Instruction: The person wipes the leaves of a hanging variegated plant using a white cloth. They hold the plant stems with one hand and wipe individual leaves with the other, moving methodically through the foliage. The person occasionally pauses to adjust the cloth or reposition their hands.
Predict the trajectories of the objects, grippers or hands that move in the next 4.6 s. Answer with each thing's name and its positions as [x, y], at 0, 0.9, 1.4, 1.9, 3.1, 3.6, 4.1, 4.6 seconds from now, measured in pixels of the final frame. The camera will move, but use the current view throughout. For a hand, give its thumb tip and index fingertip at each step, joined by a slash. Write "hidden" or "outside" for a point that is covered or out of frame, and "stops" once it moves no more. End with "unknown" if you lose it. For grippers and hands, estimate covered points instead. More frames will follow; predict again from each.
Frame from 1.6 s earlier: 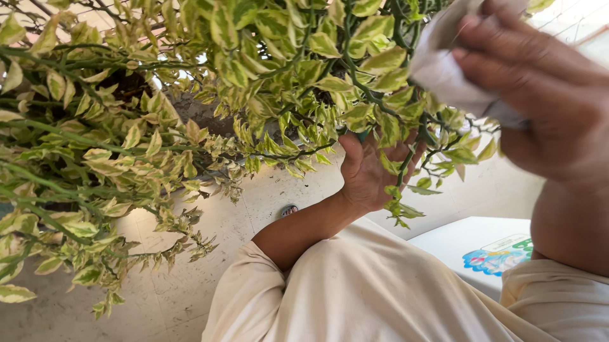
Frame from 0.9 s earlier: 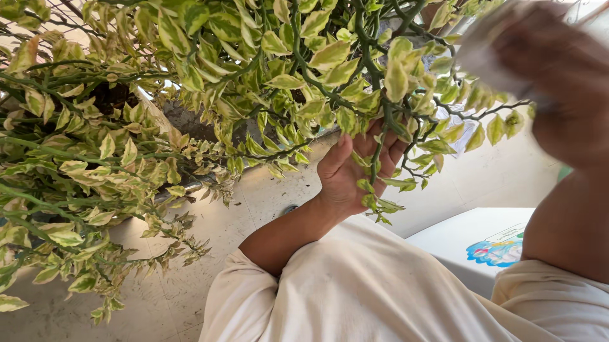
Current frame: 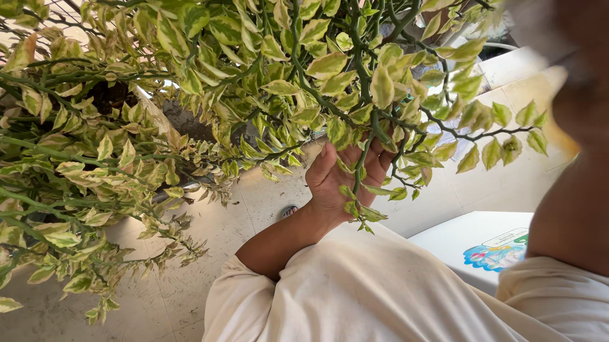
white cloth: [538, 28] [534, 69] [407, 140] [558, 152] [381, 182] [376, 213] [380, 169] [455, 188]
left hand: [327, 145]/[368, 118] [333, 137]/[372, 116] [342, 137]/[376, 132] [333, 135]/[372, 113] [328, 137]/[367, 134] [306, 142]/[377, 123] [303, 145]/[366, 141] [293, 138]/[363, 125]
right hand: [516, 82]/[499, 52] [505, 121]/[489, 100] [435, 147]/[408, 141] [440, 179]/[414, 165] [405, 202]/[381, 186] [417, 246]/[393, 217] [403, 200]/[387, 177] [487, 212]/[468, 185]

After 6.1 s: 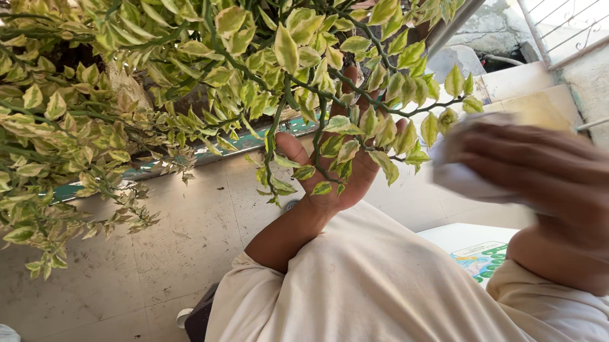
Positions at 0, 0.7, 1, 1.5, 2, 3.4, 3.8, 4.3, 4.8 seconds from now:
white cloth: [463, 160] [382, 103] [425, 99] [473, 53] [421, 83] [476, 63] [380, 109] [389, 145] [473, 106]
left hand: [274, 139]/[348, 78] [291, 126]/[374, 112] [289, 125]/[363, 106] [292, 113]/[377, 77] [346, 116]/[383, 108] [369, 132]/[386, 78] [362, 146]/[374, 126] [359, 133]/[395, 81] [370, 133]/[389, 90]
right hand: [500, 162]/[469, 132] [422, 127]/[383, 97] [470, 120]/[431, 98] [516, 71]/[491, 41] [454, 107]/[421, 82] [509, 79]/[482, 53] [418, 129]/[399, 100] [420, 177]/[394, 156] [498, 132]/[475, 106]

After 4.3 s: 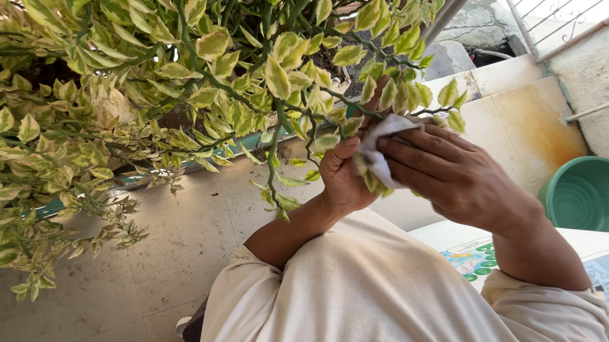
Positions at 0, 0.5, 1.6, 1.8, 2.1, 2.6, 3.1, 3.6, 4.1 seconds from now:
white cloth: [383, 150] [465, 111] [463, 87] [373, 110] [399, 115] [522, 66] [386, 128] [512, 103] [379, 131]
left hand: [352, 139]/[387, 85] [363, 138]/[381, 94] [358, 140]/[381, 117] [355, 142]/[380, 127] [352, 139]/[378, 119] [355, 138]/[382, 98] [347, 137]/[376, 113] [351, 139]/[383, 92] [344, 126]/[378, 100]
right hand: [415, 181]/[388, 161] [491, 137]/[468, 112] [469, 113]/[450, 82] [408, 129]/[379, 106] [430, 134]/[400, 117] [523, 107]/[510, 78] [422, 152]/[388, 133] [526, 141]/[495, 113] [412, 157]/[383, 134]

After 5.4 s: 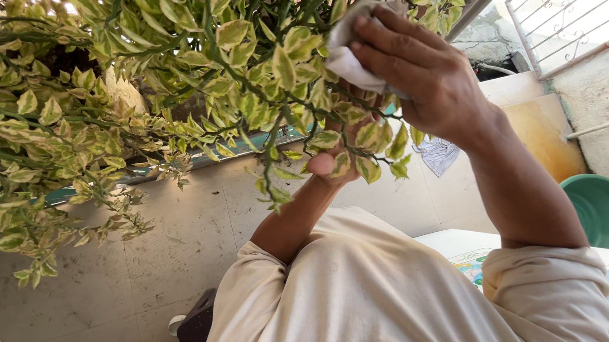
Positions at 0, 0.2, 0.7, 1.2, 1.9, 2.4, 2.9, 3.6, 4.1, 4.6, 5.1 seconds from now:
white cloth: [357, 49] [385, 57] [509, 45] [392, 76] [400, 42] [403, 97] [400, 37] [426, 98] [343, 62] [385, 105] [390, 43]
left hand: [329, 156]/[346, 86] [363, 153]/[360, 89] [389, 135]/[369, 63] [377, 148]/[369, 105] [375, 150]/[362, 81] [370, 155]/[368, 80] [361, 163]/[359, 80] [351, 160]/[356, 67] [356, 161]/[365, 124] [356, 156]/[372, 115] [353, 165]/[360, 88]
right hand: [390, 66]/[361, 43] [418, 82]/[388, 58] [519, 70]/[496, 20] [433, 106]/[399, 76] [447, 60]/[422, 32] [450, 122]/[404, 97] [446, 61]/[413, 22] [469, 129]/[430, 104] [395, 92]/[359, 55] [434, 137]/[389, 103] [433, 74]/[403, 28]

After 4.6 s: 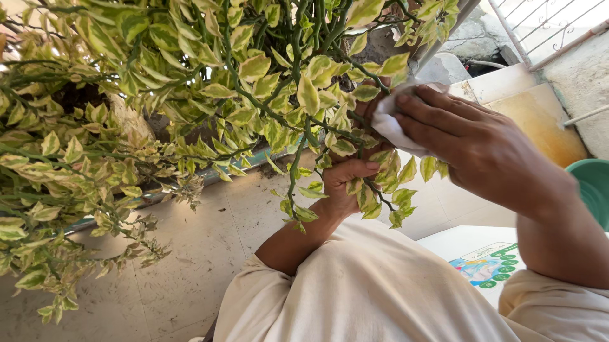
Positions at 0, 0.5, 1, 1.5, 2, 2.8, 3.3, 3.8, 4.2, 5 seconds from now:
white cloth: [398, 119] [404, 63] [383, 120] [450, 96] [341, 81] [367, 34] [365, 34] [364, 76] [364, 110] [371, 134]
left hand: [371, 168]/[382, 127] [371, 177]/[370, 103] [365, 185]/[375, 150] [359, 196]/[366, 119] [367, 193]/[378, 149] [368, 195]/[377, 117] [362, 194]/[373, 112] [363, 198]/[374, 119] [370, 189]/[381, 175] [375, 186]/[379, 179]
right hand: [448, 145]/[402, 117] [446, 88]/[417, 50] [430, 152]/[384, 121] [498, 131]/[459, 91] [366, 123]/[332, 87] [400, 58]/[375, 29] [386, 51]/[374, 36] unknown

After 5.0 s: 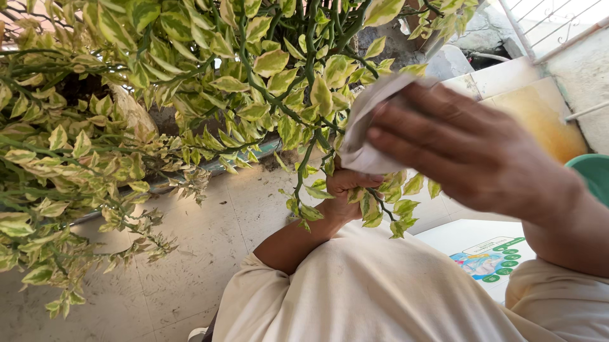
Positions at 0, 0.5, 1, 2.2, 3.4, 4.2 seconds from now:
white cloth: [371, 128] [425, 139] [368, 122] [360, 121] hidden outside
left hand: [373, 181]/[377, 174] [374, 164]/[376, 98] [353, 151]/[369, 139] [343, 137]/[361, 126] outside [479, 11]/outside
right hand: [416, 150]/[385, 124] [478, 165]/[426, 138] [395, 153]/[370, 124] [390, 158]/[361, 123] outside outside

